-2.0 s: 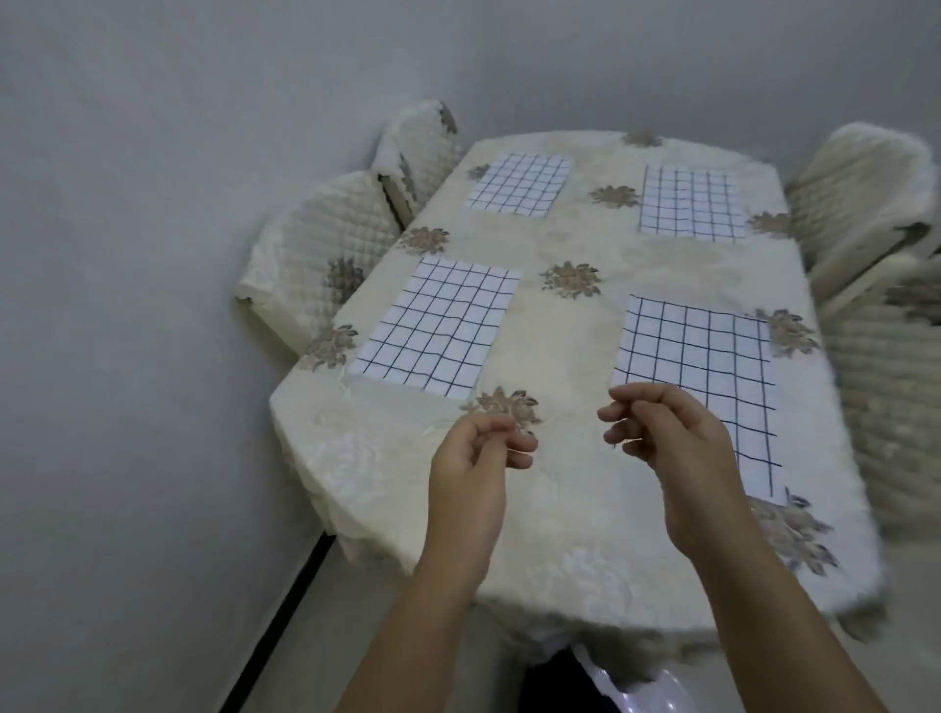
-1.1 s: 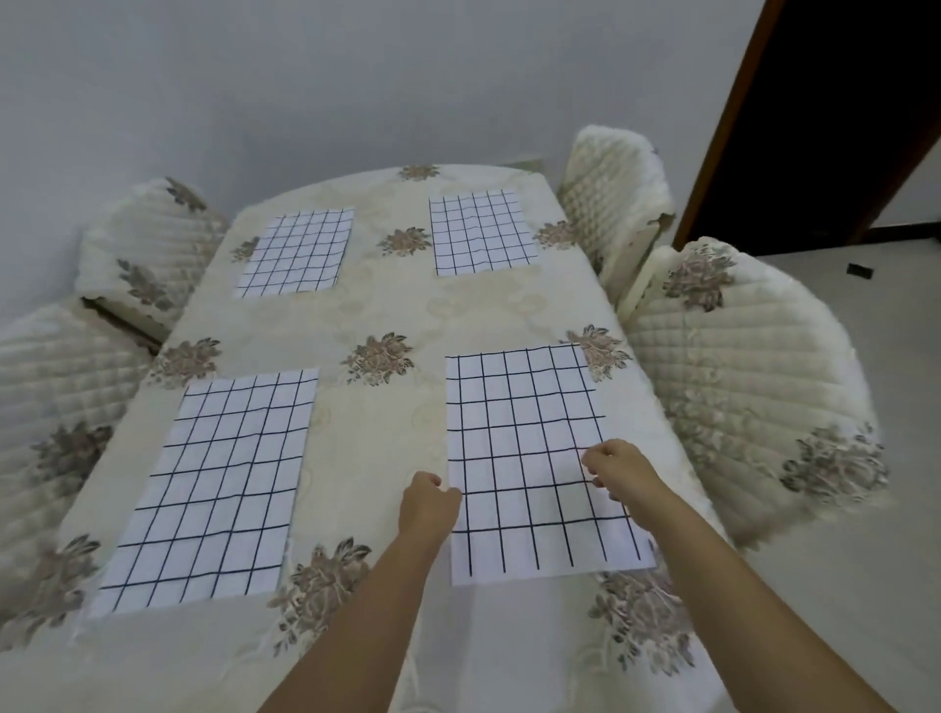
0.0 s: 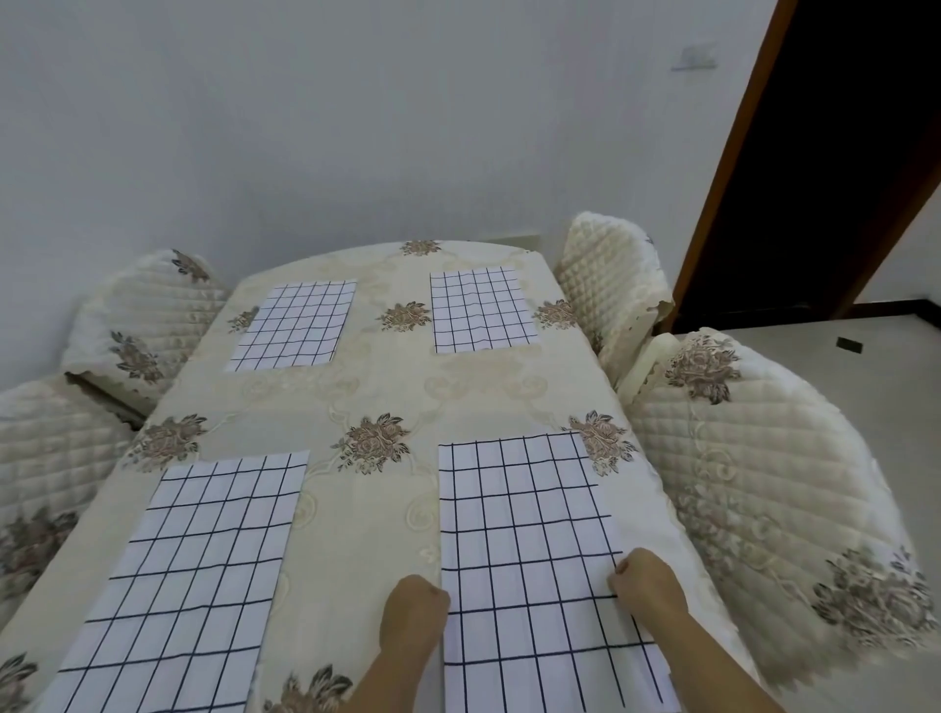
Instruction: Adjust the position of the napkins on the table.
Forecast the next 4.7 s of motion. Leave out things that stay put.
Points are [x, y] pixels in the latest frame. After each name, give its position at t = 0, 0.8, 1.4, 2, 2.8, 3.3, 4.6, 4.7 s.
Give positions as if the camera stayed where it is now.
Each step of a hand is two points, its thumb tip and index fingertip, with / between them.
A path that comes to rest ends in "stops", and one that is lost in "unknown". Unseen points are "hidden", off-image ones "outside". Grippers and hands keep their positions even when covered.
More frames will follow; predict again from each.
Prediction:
white napkin with black grid: [194, 581] [194, 581] [194, 581] [194, 581] [194, 581] [194, 581] [270, 576] [275, 577]
left hand: [433, 595]/[435, 608] [476, 613]/[463, 561] [472, 507]/[466, 483] [444, 481]/[437, 463] [437, 604]/[421, 587] [420, 688]/[412, 632] [114, 605]/[103, 588] [114, 604]/[105, 588]
right hand: [620, 576]/[625, 583] [526, 569]/[524, 525] [502, 489]/[504, 478] [543, 457]/[552, 436] [547, 582]/[564, 570] [527, 649]/[529, 629] [262, 582]/[259, 591] [263, 587]/[258, 595]

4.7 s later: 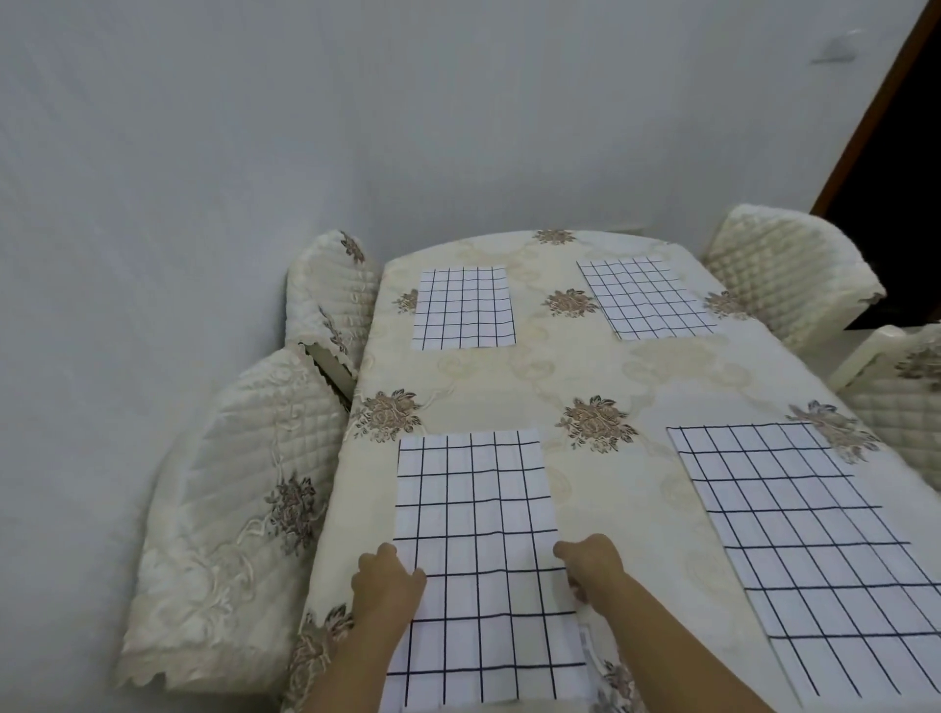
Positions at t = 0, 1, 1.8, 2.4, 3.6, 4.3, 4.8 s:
left hand: [417, 564]/[390, 549] [437, 556]/[425, 540] [443, 544]/[435, 540] [494, 525]/[475, 500] [444, 372]/[430, 355] [439, 364]/[425, 346] [426, 375]/[413, 356]
right hand: [558, 555]/[572, 561] [574, 540]/[585, 539] [531, 524]/[537, 510] [514, 495]/[518, 487] [510, 353]/[517, 343] [515, 341]/[517, 332] [502, 367]/[511, 349]

